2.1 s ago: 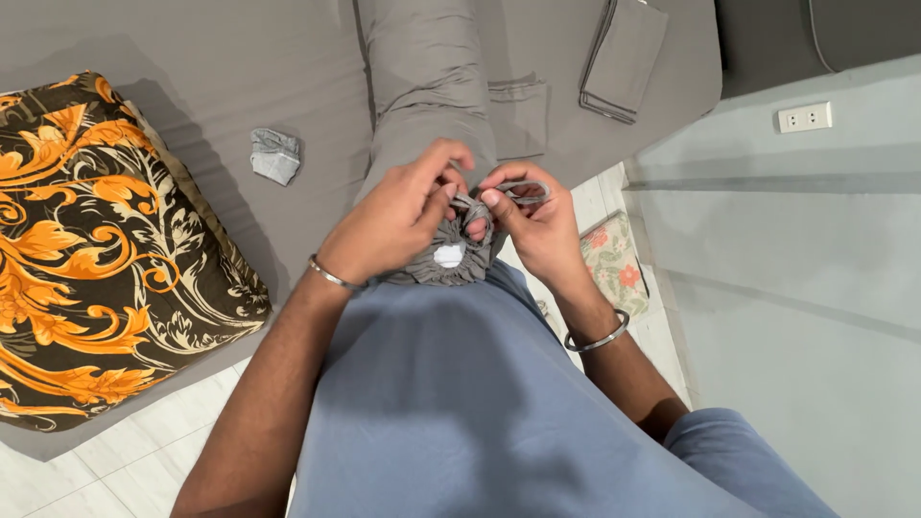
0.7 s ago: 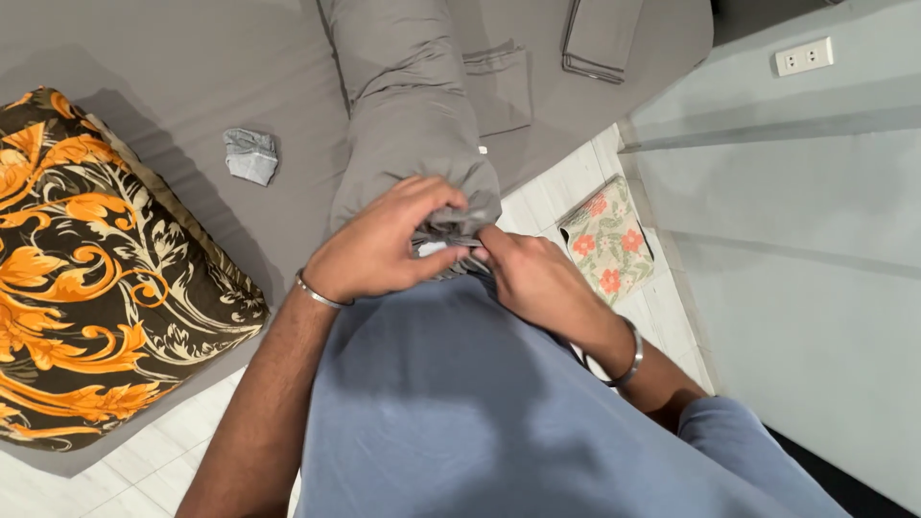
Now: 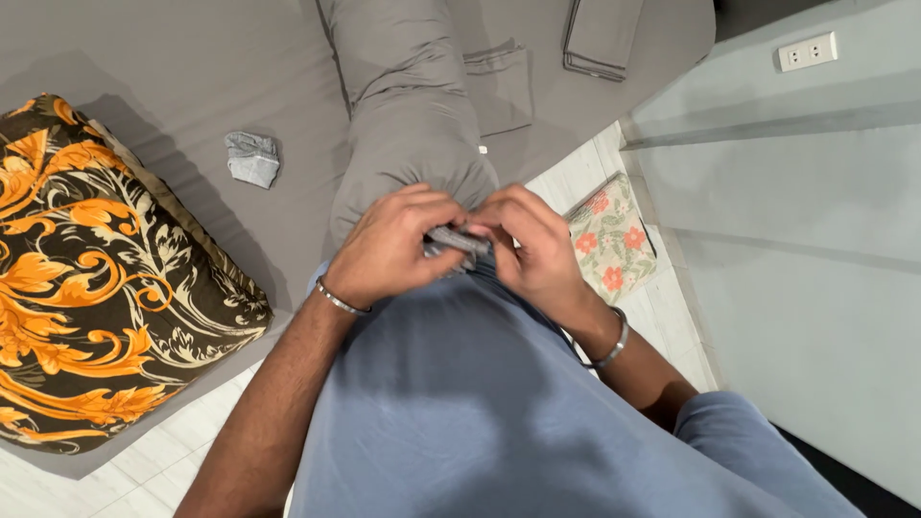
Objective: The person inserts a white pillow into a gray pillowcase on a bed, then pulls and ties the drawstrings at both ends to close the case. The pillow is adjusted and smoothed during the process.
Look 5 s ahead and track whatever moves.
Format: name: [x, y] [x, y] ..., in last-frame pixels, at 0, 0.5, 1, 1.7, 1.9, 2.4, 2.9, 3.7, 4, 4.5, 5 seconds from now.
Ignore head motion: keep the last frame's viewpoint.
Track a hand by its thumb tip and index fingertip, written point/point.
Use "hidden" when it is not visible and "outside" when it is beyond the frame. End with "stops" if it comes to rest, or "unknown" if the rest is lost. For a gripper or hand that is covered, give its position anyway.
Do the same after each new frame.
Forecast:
bolster pillow in gray drawstring case: [410, 115] [410, 110] [412, 110] [431, 105] [431, 103] [428, 102] stops
left hand: [458, 251]/[458, 226] [436, 215]/[428, 207] [439, 218]/[427, 200] [475, 216]/[476, 180] [484, 192]/[479, 165] [507, 195]/[516, 170] [528, 181]/[531, 162] [462, 217]/[456, 205] [461, 212]/[466, 193] [464, 218]/[468, 204] [471, 212]/[470, 203]
right hand: [485, 224]/[479, 219] [451, 222]/[456, 215] [445, 230]/[449, 222] [450, 228]/[442, 223] [452, 226]/[447, 222] [463, 225]/[473, 217] [476, 217]/[481, 210] [475, 197]/[472, 196] [469, 194]/[477, 181] [474, 227]/[472, 215] [468, 248]/[469, 224]

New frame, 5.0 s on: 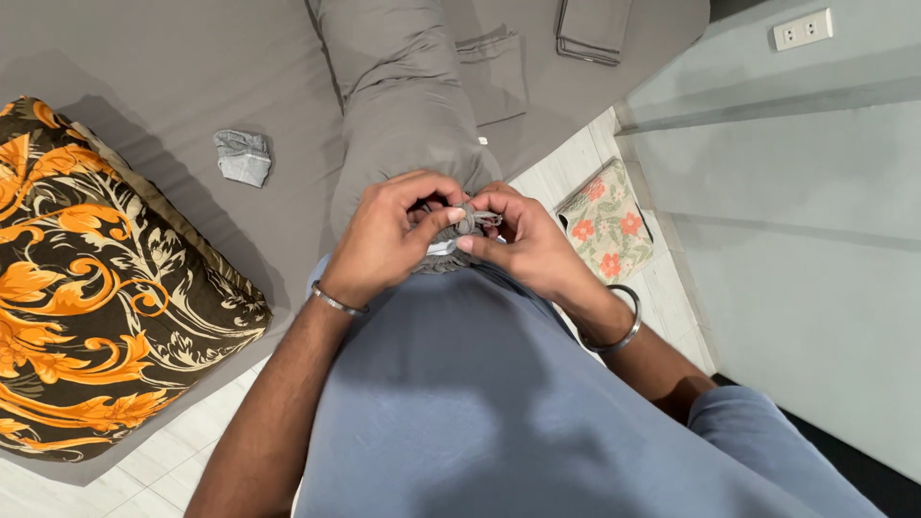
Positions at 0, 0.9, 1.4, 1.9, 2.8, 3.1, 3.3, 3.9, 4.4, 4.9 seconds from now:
left hand: [461, 212]/[459, 203] [459, 210]/[456, 209] [464, 209]/[463, 209] [466, 213]/[463, 215] [466, 217]/[449, 219] [471, 238]/[429, 247] [461, 209]/[412, 233] [453, 210]/[409, 241] [456, 255]/[413, 229] [438, 232]/[438, 213]
right hand: [460, 248]/[460, 223] [472, 225]/[471, 218] [497, 229]/[486, 218] [468, 255]/[479, 233] [478, 298]/[468, 294] [467, 296]/[465, 287] [477, 286]/[475, 285] [482, 292]/[490, 296] [526, 228]/[500, 215] [480, 244]/[465, 236]

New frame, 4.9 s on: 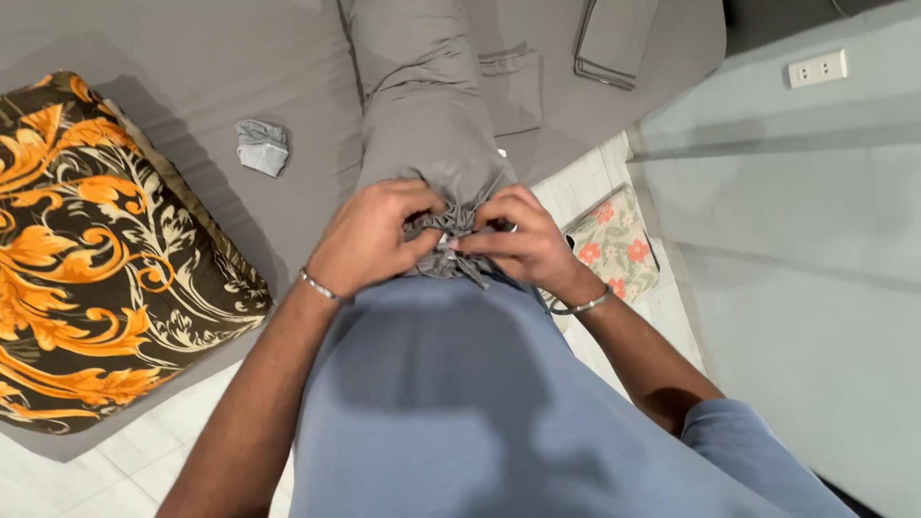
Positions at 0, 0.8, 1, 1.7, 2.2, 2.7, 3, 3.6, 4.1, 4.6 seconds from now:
bolster pillow in gray drawstring case: [422, 108] [406, 105] [405, 106] [391, 126] [361, 110] [363, 108] [362, 104] [313, 69] [337, 101] [290, 99]
left hand: [434, 232]/[436, 213] [473, 243]/[438, 186] [468, 250]/[432, 183] [357, 298]/[333, 244] [317, 253]/[310, 257] [343, 306]/[311, 294] [194, 293]/[171, 282] [348, 172]/[331, 171] [416, 268]/[383, 254] [406, 330]/[326, 261]
right hand: [476, 247]/[461, 238] [513, 254]/[498, 230] [519, 243]/[495, 241] [478, 194]/[457, 181] [400, 142]/[394, 121] [426, 98]/[437, 116] [432, 112]/[450, 140] [318, 117]/[310, 115] [437, 249]/[444, 239] [447, 214]/[503, 225]

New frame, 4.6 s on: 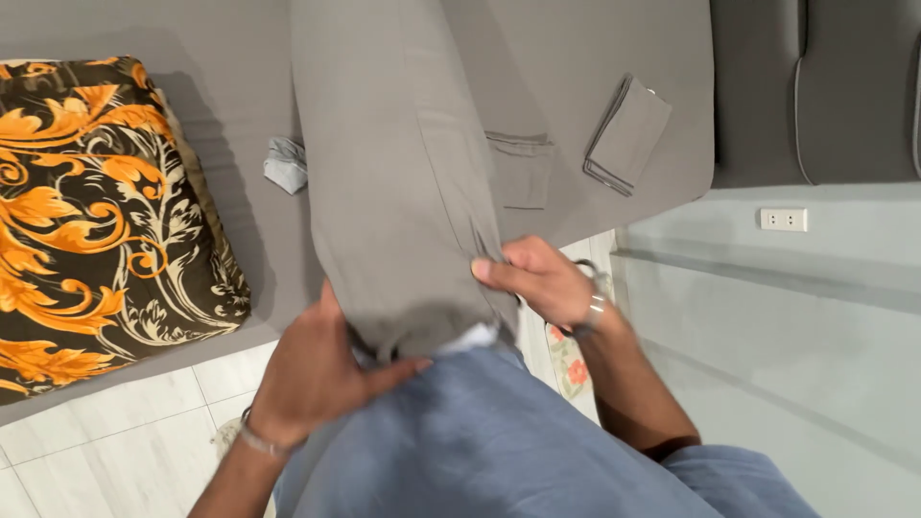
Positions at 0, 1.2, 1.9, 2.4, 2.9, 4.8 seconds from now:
bolster pillow in gray drawstring case: [389, 137] [318, 177] [332, 190] [311, 190] [310, 170] [310, 186]
left hand: [423, 355]/[366, 275] [415, 316]/[363, 232] [401, 345]/[353, 255] [405, 252]/[416, 287] [392, 315]/[415, 281] [448, 320]/[432, 345]
right hand: [483, 264]/[527, 287] [417, 214]/[424, 222] [366, 94]/[382, 111] [403, 41]/[412, 72] unknown

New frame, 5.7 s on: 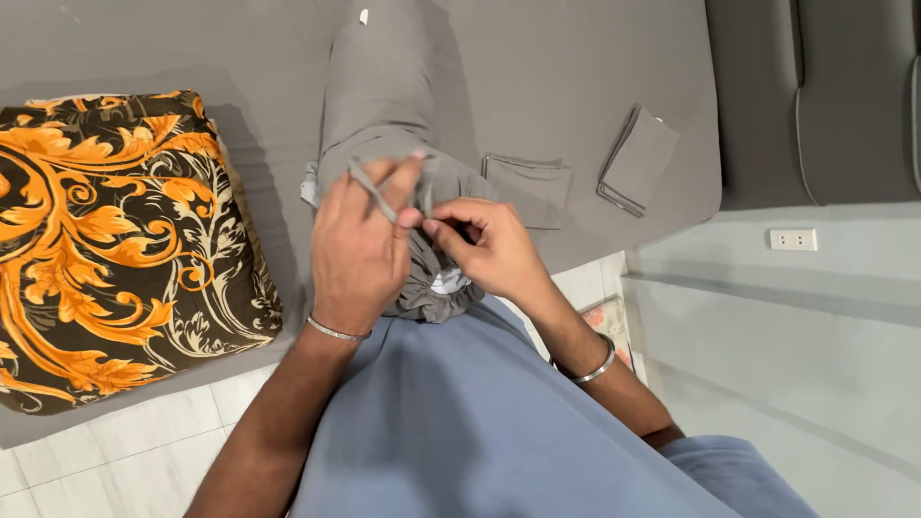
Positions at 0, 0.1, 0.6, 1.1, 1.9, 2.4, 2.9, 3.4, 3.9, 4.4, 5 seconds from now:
left hand: [417, 202]/[415, 155] [441, 203]/[449, 174] [419, 206]/[417, 256] [436, 235]/[379, 283] [391, 212]/[342, 248] [399, 191]/[328, 219] [464, 205]/[407, 241] [368, 163]/[317, 213] [434, 151]/[388, 196] [390, 108]/[355, 147] [352, 141]/[294, 187]
right hand: [427, 229]/[428, 224] [426, 235]/[421, 224] [446, 229]/[433, 200] [442, 278]/[444, 260] [548, 276]/[545, 291] [493, 289]/[494, 293] [513, 324]/[548, 306] [492, 357]/[516, 339] [493, 344]/[514, 342] [470, 365]/[513, 359] [491, 340]/[490, 324]

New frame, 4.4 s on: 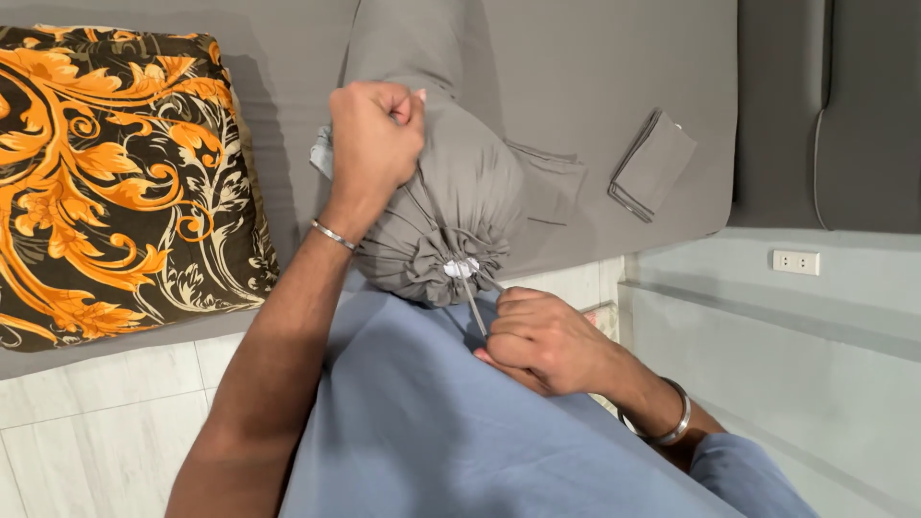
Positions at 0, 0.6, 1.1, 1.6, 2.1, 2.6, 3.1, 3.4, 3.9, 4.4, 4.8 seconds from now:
bolster pillow in gray drawstring case: [429, 122] [409, 114] [384, 125] [384, 121] [393, 123] [401, 126] [402, 121] [404, 120] [396, 118] [383, 125] [384, 123]
left hand: [422, 92]/[382, 127] [383, 121]/[319, 161] [406, 241]/[382, 224] [397, 274]/[395, 264] [455, 244]/[404, 251] [438, 232]/[378, 246] [439, 223]/[371, 241] [435, 224]/[366, 233] [442, 229]/[380, 224] [437, 259]/[436, 224] [441, 259]/[430, 250]
right hand: [476, 359]/[521, 357] [502, 336]/[502, 320] [504, 304]/[518, 305] [517, 296]/[499, 293] [466, 288]/[488, 291] [478, 295]/[507, 314] [482, 288]/[499, 259] [501, 278]/[512, 281] [489, 271]/[459, 285] [445, 247]/[428, 247] [448, 243]/[441, 250]

